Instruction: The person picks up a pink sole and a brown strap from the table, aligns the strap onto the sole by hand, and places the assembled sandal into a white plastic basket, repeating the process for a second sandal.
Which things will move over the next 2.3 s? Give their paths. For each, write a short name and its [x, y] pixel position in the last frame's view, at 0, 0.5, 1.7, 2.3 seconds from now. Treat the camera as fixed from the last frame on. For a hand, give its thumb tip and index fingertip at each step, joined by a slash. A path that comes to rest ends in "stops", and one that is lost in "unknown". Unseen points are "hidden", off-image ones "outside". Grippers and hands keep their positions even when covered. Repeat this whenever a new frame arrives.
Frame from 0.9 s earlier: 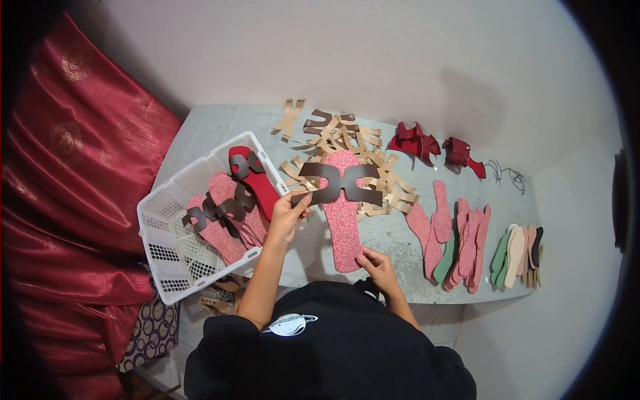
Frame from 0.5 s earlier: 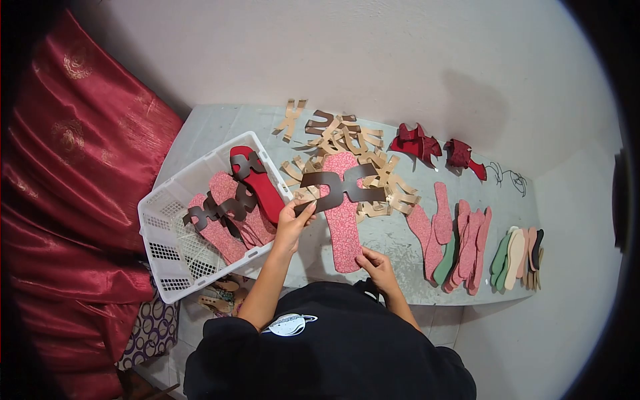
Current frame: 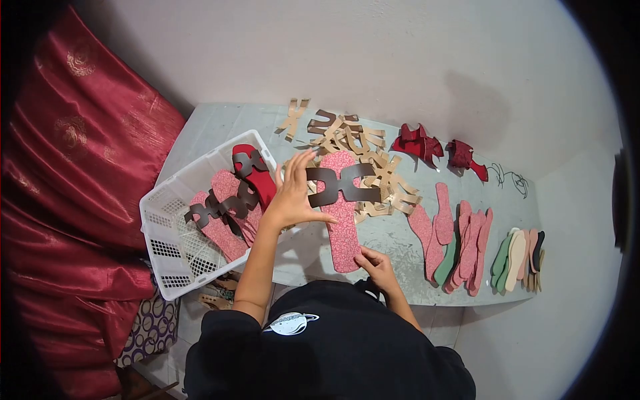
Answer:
pink patterned sole: [341, 213] [344, 213] [350, 213] [366, 232]
dark brown H-shaped strap: [340, 185] [345, 186] [352, 184] [366, 206]
left hand: [335, 222]/[312, 153] [347, 210]/[323, 159] [353, 212]/[346, 178] [350, 203]/[353, 190]
right hand: [358, 258]/[352, 246] [360, 259]/[355, 247] [363, 259]/[358, 246] [380, 273]/[380, 264]

